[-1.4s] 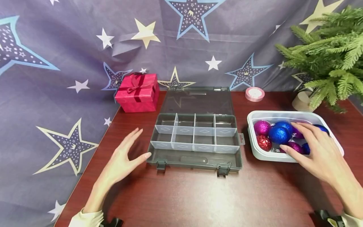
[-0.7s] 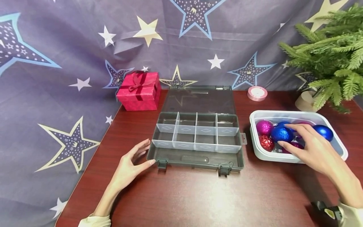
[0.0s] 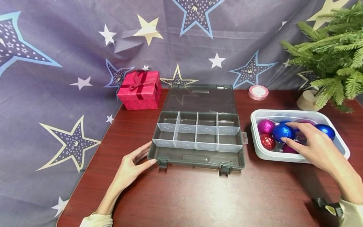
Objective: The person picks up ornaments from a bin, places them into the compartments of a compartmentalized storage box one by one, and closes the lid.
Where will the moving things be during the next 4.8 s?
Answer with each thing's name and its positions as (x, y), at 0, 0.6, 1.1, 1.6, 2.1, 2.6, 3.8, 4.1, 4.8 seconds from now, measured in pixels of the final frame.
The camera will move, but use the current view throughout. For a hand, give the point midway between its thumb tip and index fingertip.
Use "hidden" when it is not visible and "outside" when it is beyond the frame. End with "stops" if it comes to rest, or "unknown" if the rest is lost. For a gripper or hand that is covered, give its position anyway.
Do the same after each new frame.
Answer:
blue glitter ball ornament: (284, 133) (280, 127) (272, 121) (259, 116) (246, 115) (236, 115) (227, 123) stops
right hand: (280, 132) (277, 127) (269, 120) (257, 116) (243, 114) (232, 114) (257, 116) (265, 120) (260, 125)

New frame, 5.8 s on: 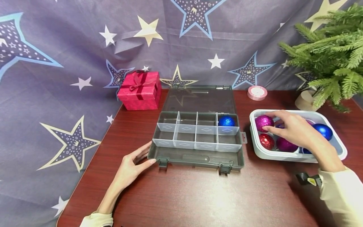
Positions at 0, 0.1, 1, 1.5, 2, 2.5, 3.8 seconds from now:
magenta glitter ball ornament: (264, 124) (265, 122) (243, 116) (226, 116) (216, 115) (211, 115) (207, 121)
right hand: (260, 122) (262, 121) (241, 115) (224, 116) (213, 115) (207, 114) (229, 115)

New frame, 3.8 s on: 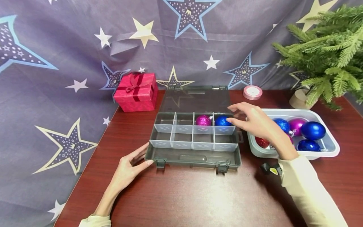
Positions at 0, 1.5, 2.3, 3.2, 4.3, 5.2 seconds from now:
red faceted ball ornament: (262, 141) (262, 141) (262, 138) (264, 125) (233, 118) (210, 116)
right hand: (224, 115) (257, 134) (255, 138) (262, 125) (231, 118) (208, 116)

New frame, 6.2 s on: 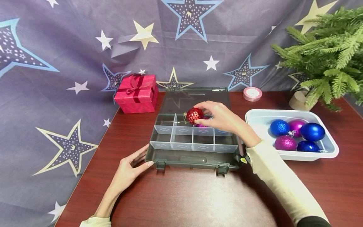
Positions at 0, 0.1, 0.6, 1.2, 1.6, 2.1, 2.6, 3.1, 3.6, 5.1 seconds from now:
red faceted ball ornament: (195, 116) (193, 116) (188, 117) (186, 123) stops
blue satin ball ornament: (313, 132) (313, 132) (313, 132) (313, 132) (313, 132) (313, 132) (313, 132) (313, 132) (312, 132) (287, 125)
right hand: (191, 115) (190, 115) (185, 115) (185, 116) (193, 116) (218, 119) (255, 122) (288, 125) (306, 126) (282, 125)

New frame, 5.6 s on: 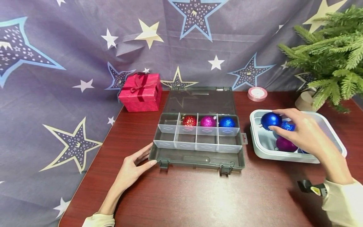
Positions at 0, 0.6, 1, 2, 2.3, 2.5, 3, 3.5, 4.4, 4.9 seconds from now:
blue satin ball ornament: (271, 121) (254, 116) (241, 115) (206, 113) (195, 114) (190, 113) (177, 116) (174, 115) (170, 121) (170, 121)
right hand: (268, 122) (250, 116) (237, 113) (201, 112) (191, 112) (185, 112) (173, 111) (170, 112) (189, 111) (214, 114)

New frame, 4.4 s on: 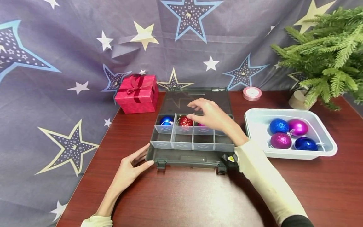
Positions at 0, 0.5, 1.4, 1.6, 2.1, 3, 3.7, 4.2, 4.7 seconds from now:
blue glitter ball ornament: (279, 127) (279, 127) (279, 127) (279, 127) (279, 127) (271, 126) (269, 124) (263, 122) (259, 120)
right hand: (184, 112) (209, 114) (266, 120) (273, 121) (277, 124) (267, 124) (266, 123) (260, 122) (257, 120)

